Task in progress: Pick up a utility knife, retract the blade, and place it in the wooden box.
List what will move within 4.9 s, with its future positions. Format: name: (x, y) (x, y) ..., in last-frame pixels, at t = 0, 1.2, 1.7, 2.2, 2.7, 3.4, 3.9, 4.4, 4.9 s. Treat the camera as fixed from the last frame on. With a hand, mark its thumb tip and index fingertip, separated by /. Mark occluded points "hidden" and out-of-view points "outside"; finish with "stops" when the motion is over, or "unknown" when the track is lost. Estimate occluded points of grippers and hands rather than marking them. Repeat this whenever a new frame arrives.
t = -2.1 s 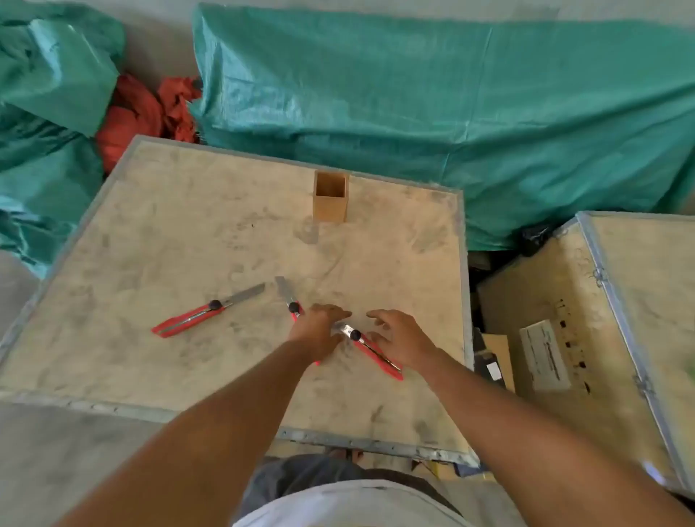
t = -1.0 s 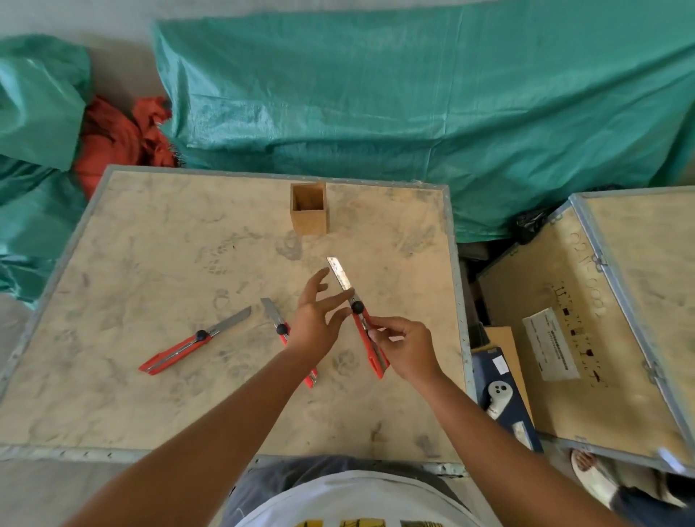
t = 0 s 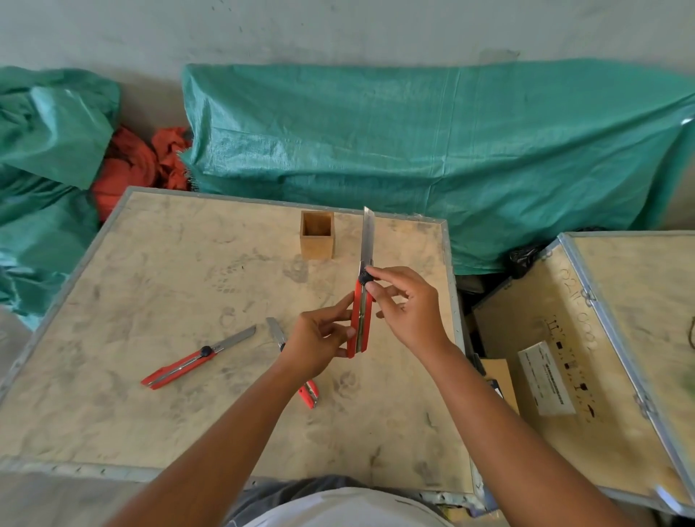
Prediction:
red utility knife: (362, 304) (357, 280) (358, 277) (359, 274) (355, 270) (338, 197) (323, 206) (324, 219) (323, 217)
left hand: (349, 331)/(355, 295) (342, 311)/(347, 274) (343, 311)/(353, 273) (345, 308)/(353, 269) (340, 303)/(348, 266) (320, 220)/(314, 200) (313, 241)/(302, 200) (313, 241)/(303, 209) (302, 247)/(290, 224)
right hand: (372, 284)/(370, 264) (360, 309)/(354, 293) (357, 312)/(355, 294) (354, 309)/(356, 291) (352, 303)/(357, 288) (345, 198)/(340, 180) (330, 210)/(324, 195) (333, 220)/(329, 208) (323, 242)/(320, 233)

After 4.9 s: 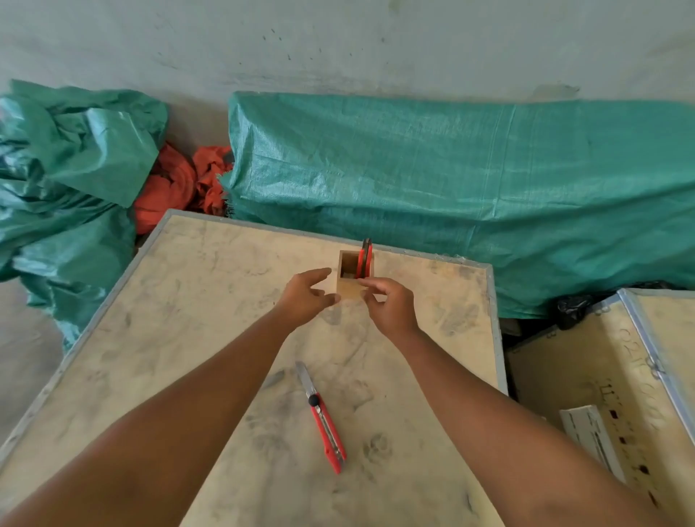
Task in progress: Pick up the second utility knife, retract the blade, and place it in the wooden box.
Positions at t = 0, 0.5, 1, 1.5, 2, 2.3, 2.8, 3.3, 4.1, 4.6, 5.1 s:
red utility knife: (325, 424) (325, 424) (328, 422) (341, 399) (337, 366) (331, 338) (341, 333) (353, 345) (349, 330) (372, 254) (357, 256)
left hand: (341, 297)/(329, 268) (324, 445)/(305, 417) (320, 459)/(321, 428) (335, 436)/(342, 410) (325, 399)/(333, 358) (319, 371)/(326, 335) (330, 372)/(337, 333) (340, 390)/(347, 347) (334, 370)/(344, 334) (346, 277)/(352, 255) (346, 284)/(341, 247)
right hand: (364, 292)/(361, 281) (331, 410)/(318, 397) (322, 409)/(316, 398) (345, 382)/(343, 374) (341, 351)/(340, 337) (335, 364)/(332, 346) (343, 368)/(338, 350) (352, 389)/(352, 368) (350, 346)/(348, 325) (376, 261)/(374, 247) (365, 263)/(359, 252)

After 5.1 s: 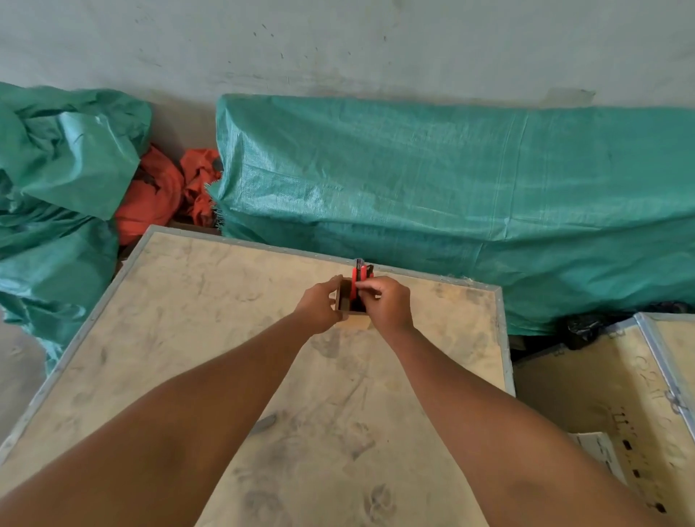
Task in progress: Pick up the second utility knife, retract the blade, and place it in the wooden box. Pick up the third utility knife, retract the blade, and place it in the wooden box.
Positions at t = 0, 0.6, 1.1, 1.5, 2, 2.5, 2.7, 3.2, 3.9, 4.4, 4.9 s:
red utility knife: (264, 424) (264, 424) (264, 424) (248, 430) (259, 424) (299, 379) (321, 373) (333, 341) (334, 325) (340, 324) (347, 322)
left hand: (345, 318)/(339, 275) (345, 317)/(339, 280) (241, 388)/(242, 366) (183, 472)/(195, 462) (181, 477)/(200, 451) (226, 451)/(246, 410) (269, 451)/(289, 409) (317, 417)/(323, 373) (315, 389)/(317, 347) (318, 392)/(323, 348) (326, 384)/(336, 342)
right hand: (365, 294)/(359, 282) (363, 302)/(361, 287) (278, 401)/(281, 390) (203, 470)/(212, 451) (209, 446)/(214, 436) (261, 396)/(265, 377) (298, 391)/(303, 372) (332, 405)/(329, 386) (317, 402)/(327, 389) (320, 407)/(326, 379) (346, 374)/(343, 353)

